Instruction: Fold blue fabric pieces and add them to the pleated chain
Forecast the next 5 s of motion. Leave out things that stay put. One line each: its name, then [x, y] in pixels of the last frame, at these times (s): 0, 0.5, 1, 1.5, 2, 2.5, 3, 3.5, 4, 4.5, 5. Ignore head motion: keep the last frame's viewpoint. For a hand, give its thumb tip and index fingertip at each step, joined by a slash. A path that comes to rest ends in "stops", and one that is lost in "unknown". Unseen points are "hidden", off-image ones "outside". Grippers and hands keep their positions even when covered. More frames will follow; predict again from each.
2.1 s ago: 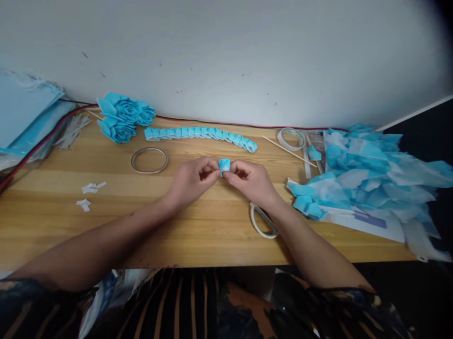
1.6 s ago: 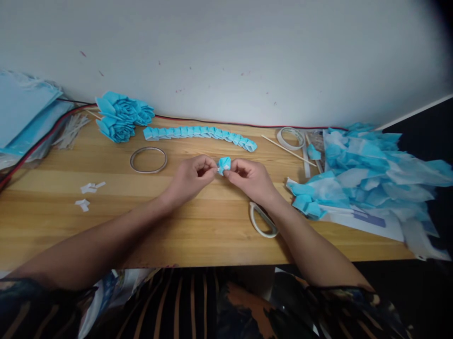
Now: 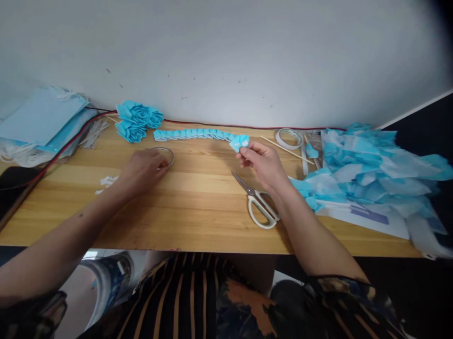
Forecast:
small folded blue fabric petal: [239, 143] [234, 147] [225, 158] [224, 157] [225, 157] [223, 159] [224, 161] stops
metal wire ring: [161, 158] [218, 197] stops
left hand: [170, 169]/[167, 172] [227, 172]/[222, 175] [224, 161]/[218, 164] [225, 162]/[216, 165] [223, 161]/[217, 165] [218, 161]/[221, 165] [221, 162]/[223, 161] [220, 162]/[223, 166] [220, 161]/[223, 167] [218, 162]/[221, 169] [218, 162]/[219, 169]
right hand: [237, 149]/[242, 155] [233, 155]/[239, 163] [225, 164]/[229, 170] [228, 160]/[226, 161] [229, 159]/[230, 162] [227, 161]/[227, 164] [227, 165]/[225, 168] stops

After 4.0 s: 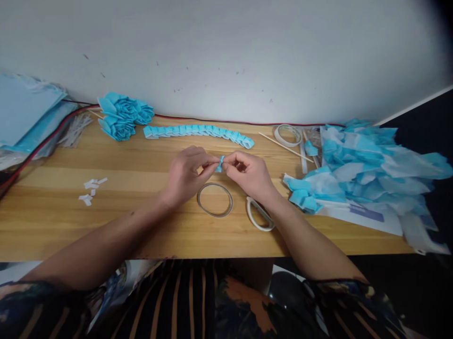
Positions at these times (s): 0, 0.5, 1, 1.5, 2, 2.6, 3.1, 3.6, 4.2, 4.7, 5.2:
left hand: [217, 162]/[220, 168] [214, 162]/[217, 170] [214, 163]/[215, 170] [209, 153]/[209, 155] [222, 160]/[212, 163] [220, 162]/[215, 165] [220, 163]/[216, 166] [219, 161]/[214, 165] [218, 155]/[213, 163] [220, 160]/[216, 166] [219, 158]/[215, 167]

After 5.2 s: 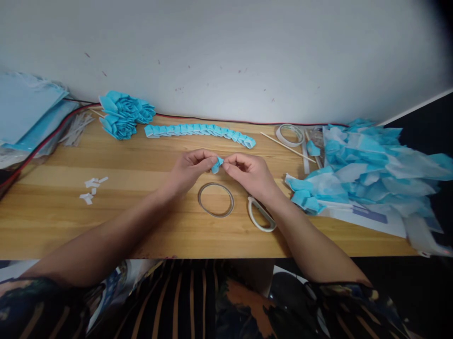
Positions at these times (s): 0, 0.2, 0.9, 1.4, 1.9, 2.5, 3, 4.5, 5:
small folded blue fabric petal: [217, 165] [217, 165] [216, 165] [221, 158] [215, 155] [215, 157] [219, 161] stops
left hand: [220, 158]/[217, 167] [221, 157]/[217, 166] [219, 158]/[217, 163] [218, 157]/[214, 163] [213, 147]/[217, 159] [218, 166]/[213, 170] [223, 170]/[214, 175] [218, 162]/[220, 162] [215, 162]/[218, 166]
right hand: [224, 166]/[222, 171] [224, 165]/[222, 171] [224, 167]/[222, 172] [229, 156]/[228, 160] [228, 158]/[219, 156] [241, 145]/[234, 155] [226, 164]/[221, 166] stops

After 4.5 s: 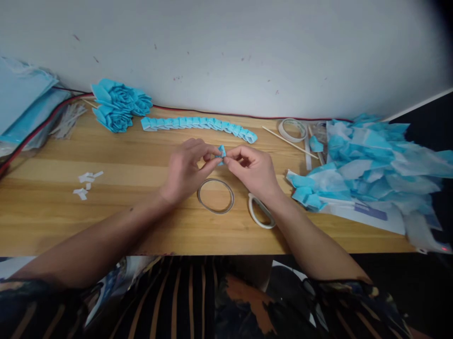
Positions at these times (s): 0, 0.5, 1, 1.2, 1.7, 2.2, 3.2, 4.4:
small folded blue fabric petal: [222, 154] [221, 155] [220, 156] [220, 156] [218, 157] [217, 164] [219, 161] [221, 156]
left hand: [219, 157]/[220, 157] [216, 157]/[218, 161] [214, 160]/[214, 163] [216, 156]/[213, 160] [215, 143]/[214, 150] [223, 156]/[214, 161] [226, 156]/[219, 154] [217, 156]/[217, 159]

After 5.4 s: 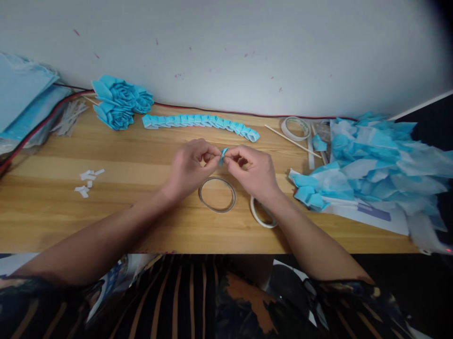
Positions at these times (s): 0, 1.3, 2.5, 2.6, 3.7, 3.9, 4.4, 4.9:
left hand: [215, 157]/[217, 161] [217, 155]/[219, 161] [221, 149]/[216, 153] [221, 150]/[216, 153] [219, 155]/[221, 159] [220, 154]/[221, 159] [217, 154]/[219, 162] [220, 152]/[220, 157]
right hand: [227, 159]/[222, 163] [227, 159]/[223, 162] [229, 153]/[229, 157] stops

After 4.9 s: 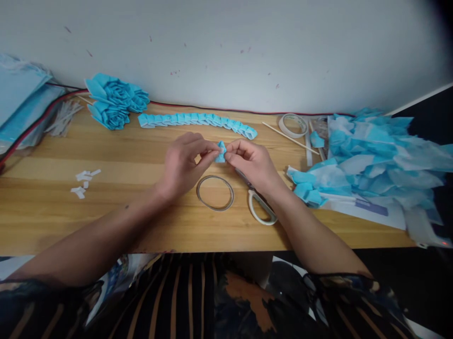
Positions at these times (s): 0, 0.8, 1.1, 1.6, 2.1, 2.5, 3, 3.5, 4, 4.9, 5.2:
small folded blue fabric petal: [221, 152] [218, 157] [218, 159] [218, 162] [221, 154] [218, 156] [225, 155] [223, 151] [220, 151] [214, 150] [212, 155]
left hand: [217, 150]/[217, 155] [222, 152]/[214, 157] [224, 153]/[216, 157] [221, 156]/[215, 160] [221, 152]/[217, 157] [221, 158]/[214, 161] [225, 165]/[213, 168] [221, 160]/[213, 164] [218, 145]/[215, 156] [219, 147]/[212, 154] [221, 147]/[214, 156]
right hand: [223, 155]/[224, 155] [221, 156]/[222, 159] [220, 160]/[223, 162] [220, 162]/[222, 165] [226, 154]/[227, 158] [222, 153]/[222, 158] [226, 149]/[231, 158] [225, 147]/[228, 155] [224, 151]/[227, 156] [284, 130]/[282, 130] [279, 130]/[277, 131]

